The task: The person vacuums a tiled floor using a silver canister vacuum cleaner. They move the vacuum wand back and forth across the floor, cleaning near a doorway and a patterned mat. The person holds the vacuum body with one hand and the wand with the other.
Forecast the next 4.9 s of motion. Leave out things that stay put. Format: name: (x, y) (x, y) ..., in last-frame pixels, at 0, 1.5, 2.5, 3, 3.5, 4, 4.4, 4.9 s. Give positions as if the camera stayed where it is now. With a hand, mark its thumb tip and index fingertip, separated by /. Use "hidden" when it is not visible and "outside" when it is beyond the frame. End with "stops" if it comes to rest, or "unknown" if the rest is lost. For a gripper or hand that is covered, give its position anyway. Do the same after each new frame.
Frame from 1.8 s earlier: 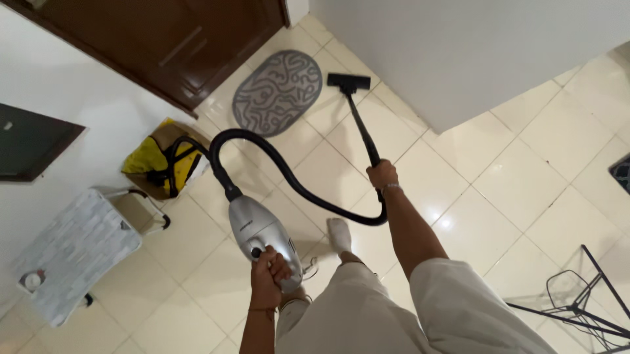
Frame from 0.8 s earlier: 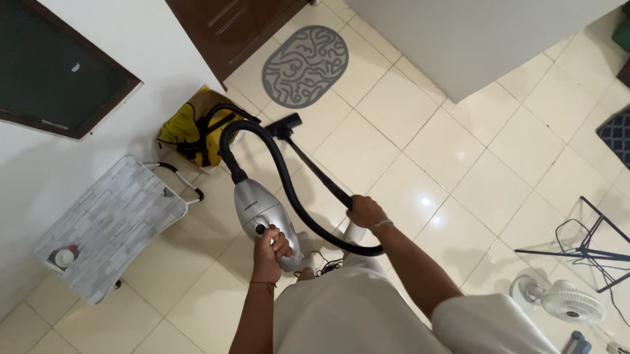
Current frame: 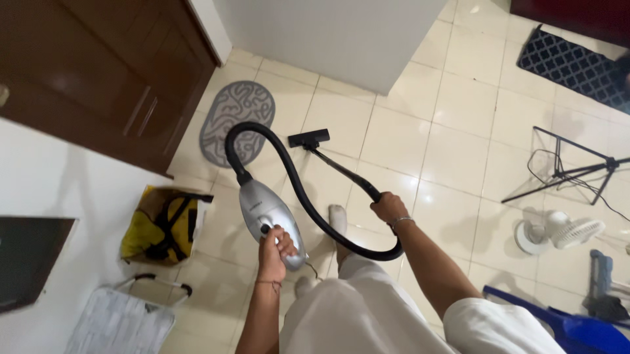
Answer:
silver canister vacuum body: (269, 221) (325, 144) (400, 99) (411, 94) (389, 114) (311, 170) (273, 194) (241, 179)
black vacuum wand with floor nozzle: (345, 172) (429, 144) (441, 49) (445, 82) (453, 71) (418, 131) (353, 133) (303, 94)
left hand: (281, 230)/(278, 240) (333, 152)/(327, 159) (408, 109)/(406, 115) (417, 103)/(414, 108) (395, 124)/(393, 130) (319, 178)/(315, 187) (283, 199)/(281, 210) (254, 184)/(255, 191)
right hand: (374, 205)/(381, 205) (438, 173)/(443, 184) (446, 82)/(451, 85) (456, 125)/(460, 129) (456, 104)/(460, 106) (424, 165)/(427, 172) (371, 165)/(376, 169) (316, 119)/(323, 122)

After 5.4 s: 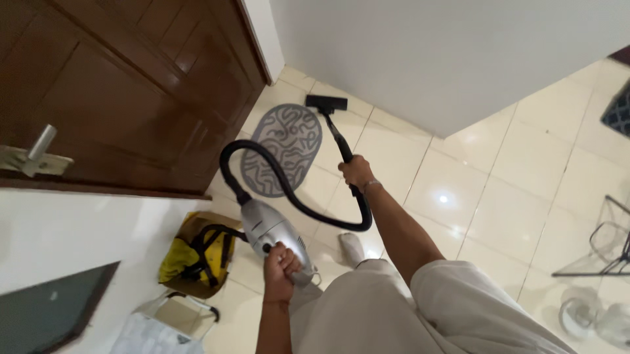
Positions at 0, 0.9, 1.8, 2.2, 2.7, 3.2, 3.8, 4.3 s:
silver canister vacuum body: (272, 238) (254, 196) (393, 236) (425, 233) (449, 213) (486, 194) (508, 183) (486, 211)
black vacuum wand with floor nozzle: (339, 139) (362, 169) (496, 219) (511, 244) (533, 207) (554, 137) (549, 136) (548, 154)
left hand: (284, 246)/(279, 258) (262, 209)/(254, 217) (399, 252)/(390, 259) (431, 247)/(421, 254) (454, 227)/(445, 233) (489, 203)/(484, 211) (515, 193)/(511, 200) (493, 222)/(489, 229)
right hand: (340, 166)/(345, 172) (364, 208)/(372, 211) (490, 258)/(493, 263) (514, 293)/(515, 299) (532, 252)/(531, 256) (549, 173)/(548, 176) (548, 183)/(549, 184) (547, 198)/(547, 200)

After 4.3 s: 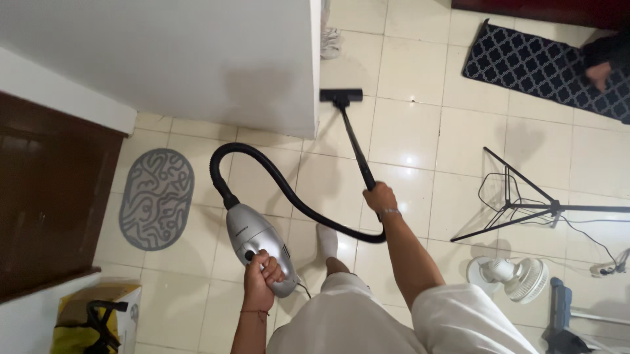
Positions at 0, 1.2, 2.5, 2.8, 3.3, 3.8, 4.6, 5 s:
silver canister vacuum body: (257, 246) outside outside outside outside outside (137, 331) (226, 320)
black vacuum wand with floor nozzle: (356, 147) (206, 262) (175, 279) (158, 251) (132, 203) (166, 248) (299, 276) (335, 264)
left hand: (266, 255)/(263, 265) outside outside outside outside outside (150, 343)/(145, 353) (236, 332)/(229, 343)
right hand: (365, 191)/(372, 191) (242, 291)/(251, 287) (199, 317)/(210, 316) (178, 288)/(188, 287) (148, 239)/(161, 234) (180, 290)/(194, 285) (303, 321)/(311, 322) (339, 313)/(343, 316)

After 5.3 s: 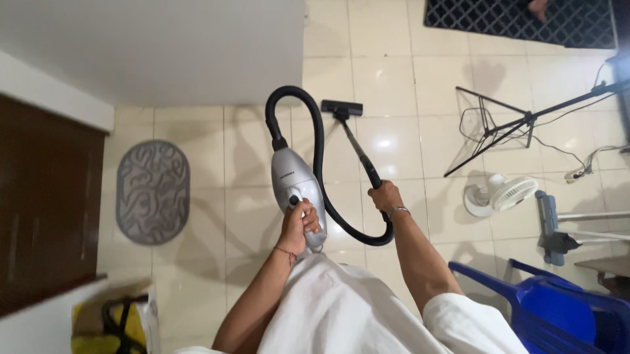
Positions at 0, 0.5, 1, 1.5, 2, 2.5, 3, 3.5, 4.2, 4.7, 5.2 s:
silver canister vacuum body: (297, 193) (289, 140) (324, 133) (329, 155) (283, 262) (256, 318) (232, 343) outside outside (151, 344) (105, 329)
black vacuum wand with floor nozzle: (358, 149) (353, 105) (352, 55) (370, 94) (340, 170) (270, 212) (229, 186) (230, 214) (234, 243) (205, 184) (218, 208)
left hand: (310, 204)/(304, 214) (302, 150)/(298, 159) (339, 139)/(337, 152) (342, 162)/(342, 172) (295, 263)/(296, 274) (271, 316)/(275, 327) (253, 344)/outside outside outside (167, 350)/outside (119, 336)/(119, 345)
right hand: (371, 192)/(375, 195) (368, 140)/(372, 142) (370, 86)/(373, 88) (391, 126)/(394, 128) (366, 195)/(372, 194) (311, 227)/(315, 223) (266, 205)/(272, 203) (263, 233)/(270, 229) (269, 265)/(277, 261) (238, 211)/(245, 208) (248, 240)/(258, 238)

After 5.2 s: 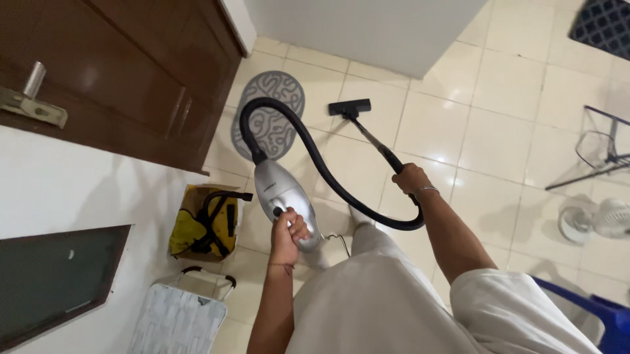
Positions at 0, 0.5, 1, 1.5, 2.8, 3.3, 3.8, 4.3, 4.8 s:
silver canister vacuum body: (283, 203) (285, 188) (291, 180) (306, 184) (502, 154) (495, 112) (503, 85) (539, 92) (519, 132)
black vacuum wand with floor nozzle: (374, 142) (367, 142) (363, 118) (394, 155) (541, 149) (529, 79) (521, 57) (527, 26) (546, 87)
left hand: (294, 213)/(291, 221) (293, 197)/(289, 206) (300, 189)/(296, 200) (314, 196)/(309, 205) (512, 167)/(504, 176) (508, 124)/(503, 133) (515, 95)/(511, 102) (551, 99)/(551, 108) (530, 139)/(527, 150)
right hand: (395, 179)/(401, 180) (388, 178)/(392, 181) (380, 151)/(384, 151) (414, 195)/(418, 197) (555, 193)/(555, 197) (547, 119)/(549, 124) (542, 103)/(543, 104) (544, 67)/(544, 69) (567, 124)/(566, 126)

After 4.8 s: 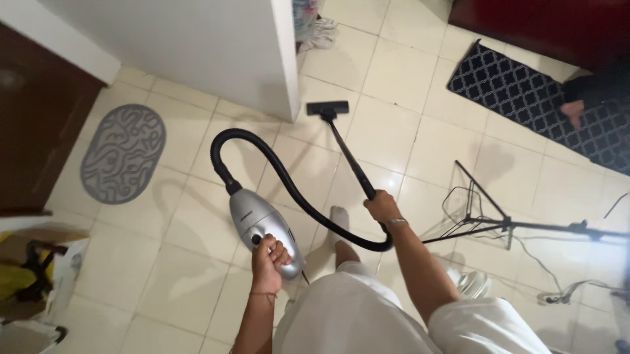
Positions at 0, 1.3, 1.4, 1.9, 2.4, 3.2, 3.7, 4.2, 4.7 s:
silver canister vacuum body: (262, 230) outside outside outside outside outside outside outside (5, 290)
black vacuum wand with floor nozzle: (350, 159) (163, 190) (157, 190) (139, 223) (141, 217) (118, 208) (132, 239) (162, 189) (186, 217)
left hand: (273, 238)/(269, 251) outside outside outside outside outside outside outside (15, 306)/(10, 317)
right hand: (366, 201)/(372, 201) (196, 224)/(205, 223) (191, 224)/(200, 222) (163, 253)/(174, 255) (157, 250)/(168, 252) (129, 251)/(141, 253) (135, 280)/(144, 286) (165, 228)/(174, 230) (189, 259)/(202, 260)

